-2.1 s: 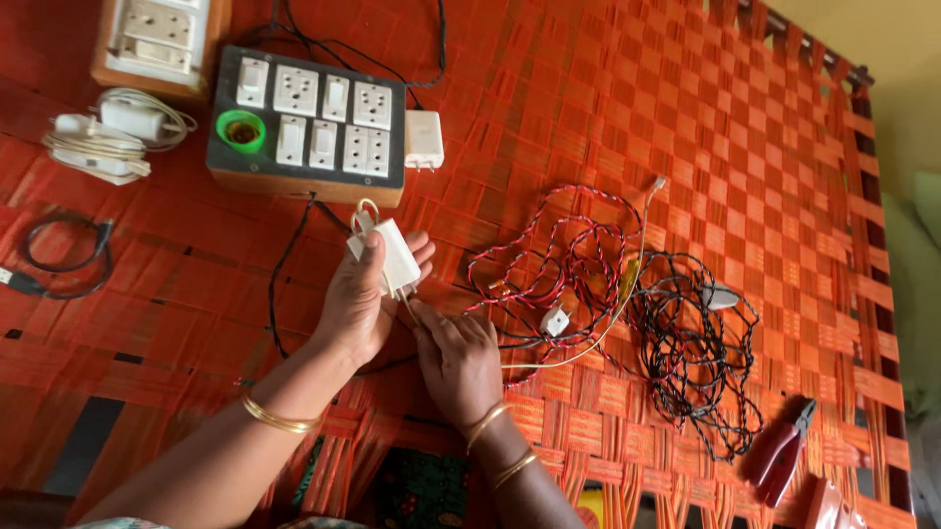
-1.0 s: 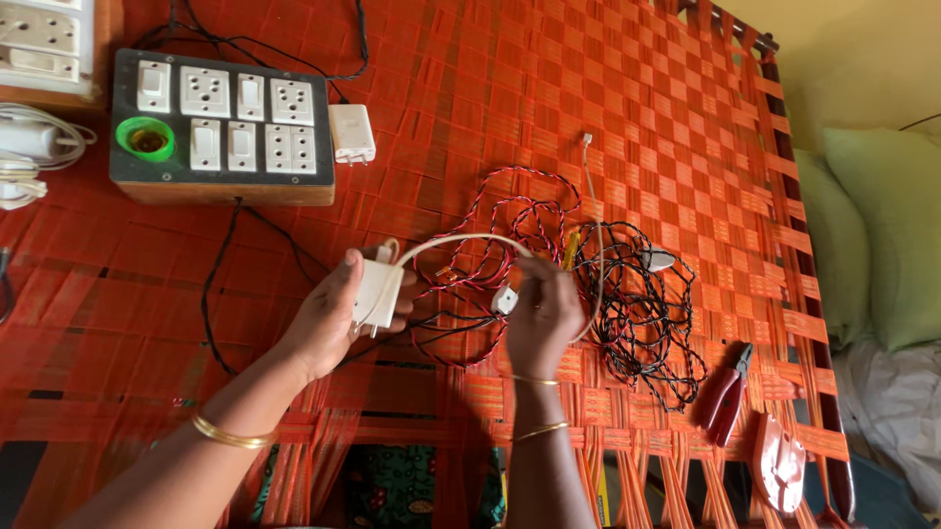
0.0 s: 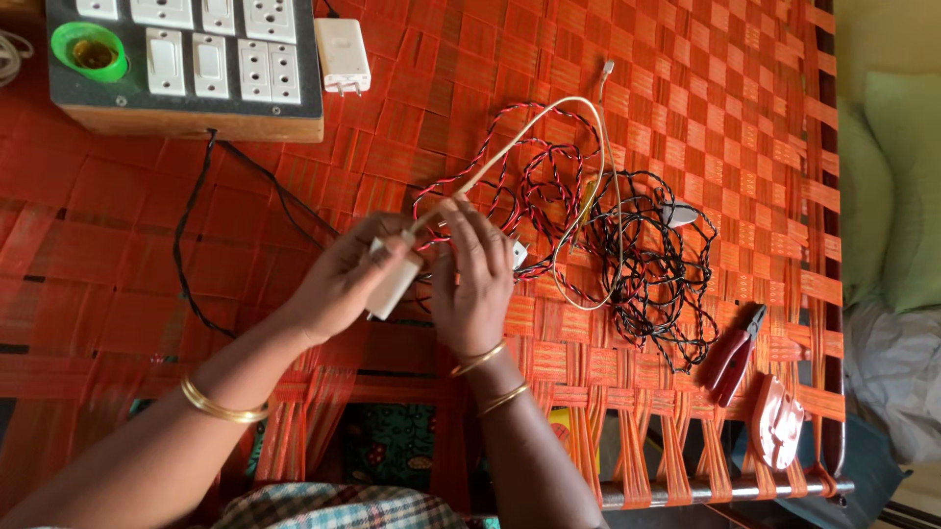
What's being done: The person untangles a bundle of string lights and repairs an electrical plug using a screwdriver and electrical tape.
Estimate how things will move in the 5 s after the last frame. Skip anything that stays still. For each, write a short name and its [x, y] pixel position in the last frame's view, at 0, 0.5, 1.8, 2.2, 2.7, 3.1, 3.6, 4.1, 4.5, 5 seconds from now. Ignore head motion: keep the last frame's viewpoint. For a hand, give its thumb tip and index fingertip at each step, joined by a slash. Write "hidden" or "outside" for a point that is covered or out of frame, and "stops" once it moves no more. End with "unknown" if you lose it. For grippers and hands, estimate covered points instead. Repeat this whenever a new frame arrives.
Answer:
white two-pin phone charger: [393, 279] [388, 269] [357, 257] [354, 243] [327, 214] [330, 216] [329, 213] [303, 193] [314, 205] [335, 215]
off-white USB cable: [566, 103] [572, 121] [550, 297] [561, 354] [563, 343] [563, 341] [565, 343] [569, 342] stops
left hand: [393, 249]/[408, 229] [422, 292]/[406, 215] [311, 221]/[386, 222] [303, 208]/[393, 229] [261, 188]/[359, 206] [265, 188]/[358, 207] [254, 182]/[357, 202] [227, 169]/[337, 176] [244, 186]/[343, 190] [270, 189]/[364, 201]
right hand: [448, 242]/[448, 200] [429, 266]/[420, 245] [360, 310]/[348, 306] [364, 291]/[348, 288] [363, 283]/[346, 288] [363, 281]/[351, 271] [392, 264]/[367, 254] [350, 282]/[354, 268] [382, 274]/[381, 253] [373, 283]/[391, 264]

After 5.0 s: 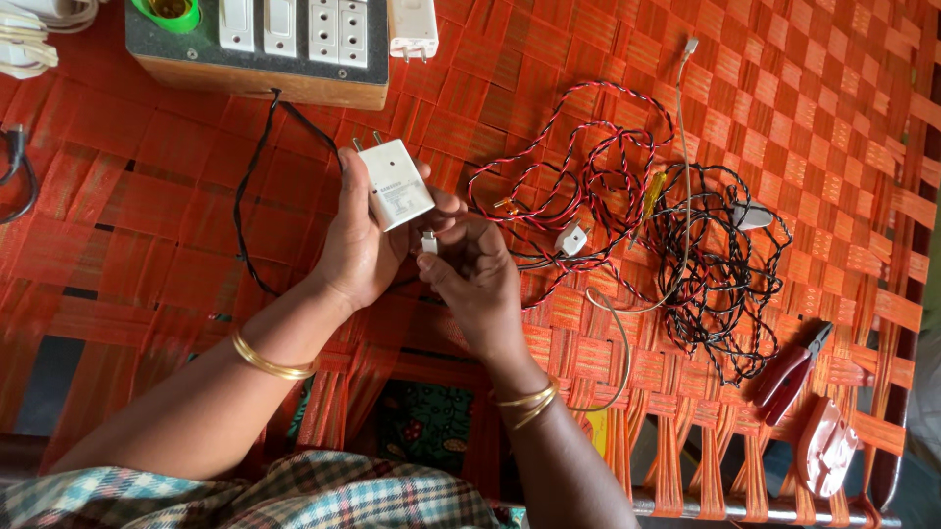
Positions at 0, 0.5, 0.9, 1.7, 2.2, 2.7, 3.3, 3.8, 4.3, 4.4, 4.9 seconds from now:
white two-pin phone charger: [394, 184] [402, 184] [410, 190] [418, 189] [409, 188] [412, 184] [415, 161] [472, 233] [484, 265] [483, 262] [437, 192]
off-white USB cable: [625, 345] [624, 350] [617, 349] [623, 345] [622, 343] [622, 341] [640, 322] [658, 260] [636, 260] [633, 260] [617, 303]
left hand: [334, 151]/[422, 172] [347, 161]/[430, 165] [350, 164]/[437, 176] [374, 179]/[443, 176] [366, 186]/[440, 180] [403, 200]/[437, 167] [425, 184]/[423, 143] [475, 252]/[482, 228] [487, 285]/[492, 257] [483, 277]/[496, 243] [430, 202]/[441, 161]
right hand: [425, 257]/[444, 239] [433, 253]/[449, 241] [444, 244]/[448, 229] [450, 241]/[461, 231] [433, 242]/[448, 234] [435, 241]/[444, 229] [457, 291]/[449, 249] [559, 249]/[549, 228] [529, 237]/[522, 192] [516, 245]/[510, 188] [465, 246]/[463, 213]

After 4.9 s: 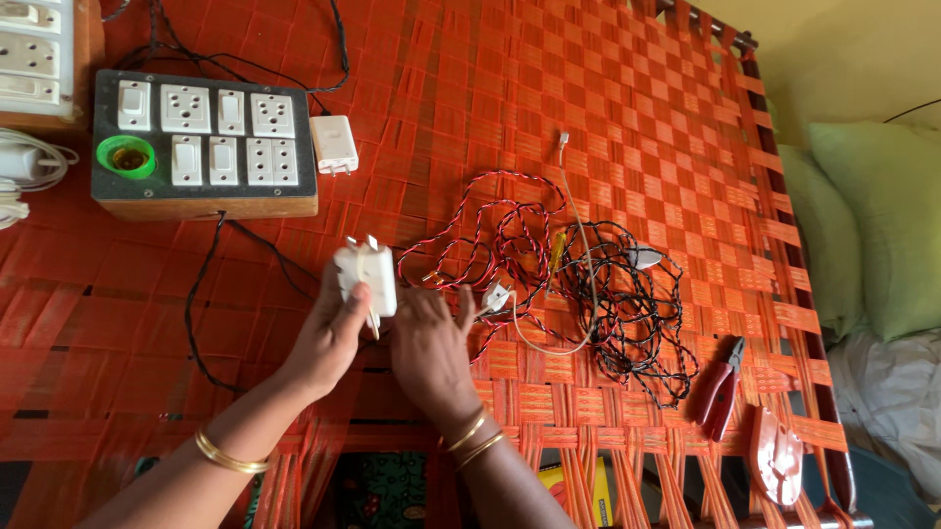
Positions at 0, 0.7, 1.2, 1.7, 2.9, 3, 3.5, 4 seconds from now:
white two-pin phone charger: [368, 281] [296, 241] [306, 241] [392, 307] [382, 285] [373, 271] [379, 268] [390, 292]
off-white USB cable: [537, 345] [509, 354] [499, 362] [563, 348] [489, 336] [487, 338] [476, 342] [424, 301]
left hand: [361, 289]/[368, 255] [280, 244]/[290, 218] [313, 244]/[294, 223] [395, 323]/[396, 287] [368, 292]/[369, 270] [362, 283]/[357, 262] [374, 290]/[369, 244] [373, 313]/[389, 268]
right hand: [401, 323]/[394, 295] [384, 334]/[360, 300] [355, 347]/[351, 333] [473, 301]/[465, 281] [405, 326]/[408, 309] [398, 325]/[400, 312] [384, 328]/[382, 314] [451, 303]/[445, 286]

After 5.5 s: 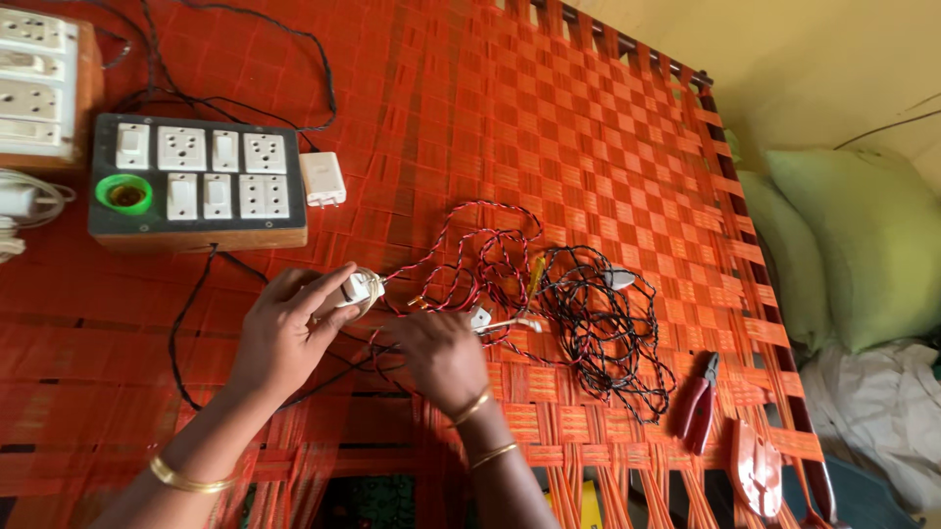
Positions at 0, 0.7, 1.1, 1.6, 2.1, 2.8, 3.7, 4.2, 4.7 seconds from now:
white two-pin phone charger: [362, 288] [398, 363] [363, 303] [332, 277] [326, 276] [367, 313] [377, 308] stops
off-white USB cable: [373, 288] [398, 367] [364, 306] [335, 278] [337, 278] [380, 318] [387, 302] stops
left hand: [354, 310]/[352, 262] [380, 364]/[402, 340] [350, 317]/[343, 287] [332, 291]/[306, 265] [334, 291]/[307, 263] [375, 322]/[358, 285] [367, 330]/[357, 261] [367, 327]/[363, 271] [358, 325]/[377, 284]
right hand: [410, 342]/[387, 320] [421, 322]/[414, 293] [390, 340]/[384, 318] [367, 342]/[358, 318] [387, 331]/[386, 319] [413, 302]/[421, 287] [404, 310]/[411, 291] [414, 310]/[420, 289] [410, 310]/[416, 298]

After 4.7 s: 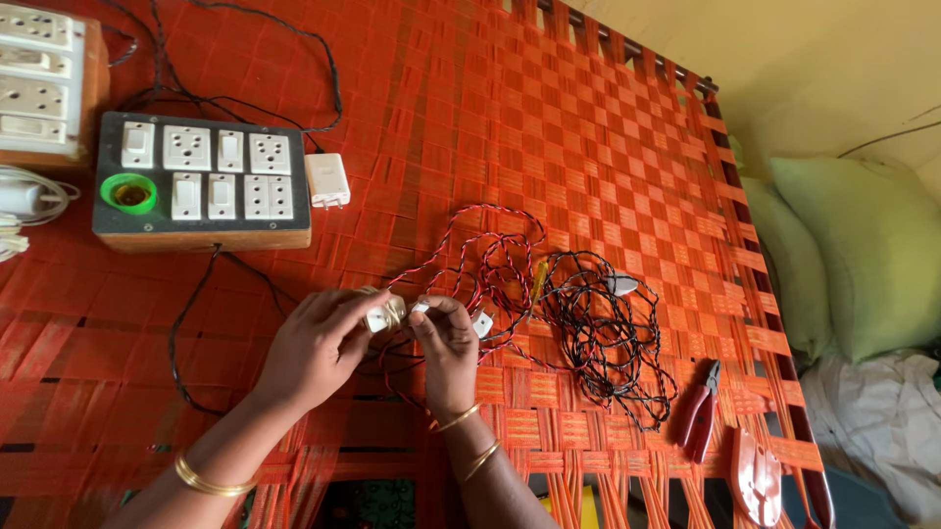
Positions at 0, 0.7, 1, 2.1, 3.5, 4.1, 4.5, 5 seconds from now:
white two-pin phone charger: [384, 313] [376, 324] [373, 323] [373, 325] [378, 320] [379, 321] [383, 325] [388, 338]
off-white USB cable: [394, 312] [382, 331] [379, 329] [382, 330] [381, 327] [382, 325] [383, 330] [390, 341]
left hand: [365, 330]/[385, 289] [372, 332]/[368, 291] [370, 332]/[352, 278] [372, 329]/[368, 292] [375, 326]/[365, 272] [371, 330]/[362, 276] [375, 333]/[367, 256] [376, 348]/[390, 277]
right hand: [417, 315]/[423, 303] [413, 313]/[420, 288] [396, 315]/[415, 278] [397, 327]/[404, 310] [394, 328]/[405, 321] [383, 346]/[402, 323] [391, 336]/[409, 328] [398, 332]/[415, 313]

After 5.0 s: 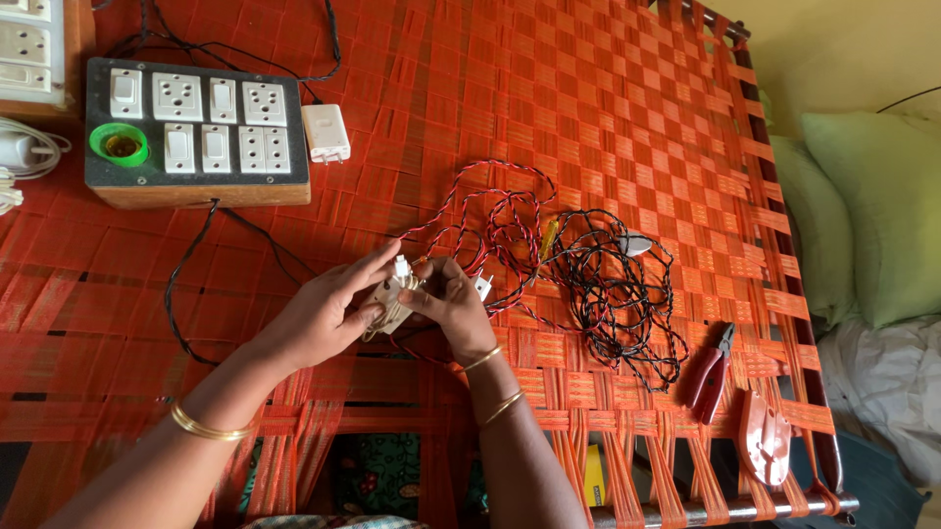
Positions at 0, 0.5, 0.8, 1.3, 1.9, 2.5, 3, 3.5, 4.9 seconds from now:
white two-pin phone charger: [393, 300] [393, 309] [395, 315] [291, 238] outside outside outside outside outside
off-white USB cable: [394, 303] [398, 312] [399, 319] [286, 247] outside outside outside outside outside
white power adapter without cable: [325, 132] [325, 132] [325, 132] [325, 132] [325, 132] [325, 132] [325, 132] [325, 132] [396, 255]
left hand: [381, 311]/[394, 237] [384, 314]/[393, 242] [391, 318]/[392, 258] [287, 239]/[281, 202] outside outside [55, 218]/outside [304, 275]/[245, 205] [369, 355]/[357, 282]
right hand: [404, 296]/[421, 276] [468, 257]/[433, 273] [468, 262]/[440, 277] [459, 260]/[439, 275] [449, 273]/[437, 265] [457, 291]/[446, 265] [456, 286]/[448, 262] [443, 304]/[443, 255] [372, 273]/[395, 250]

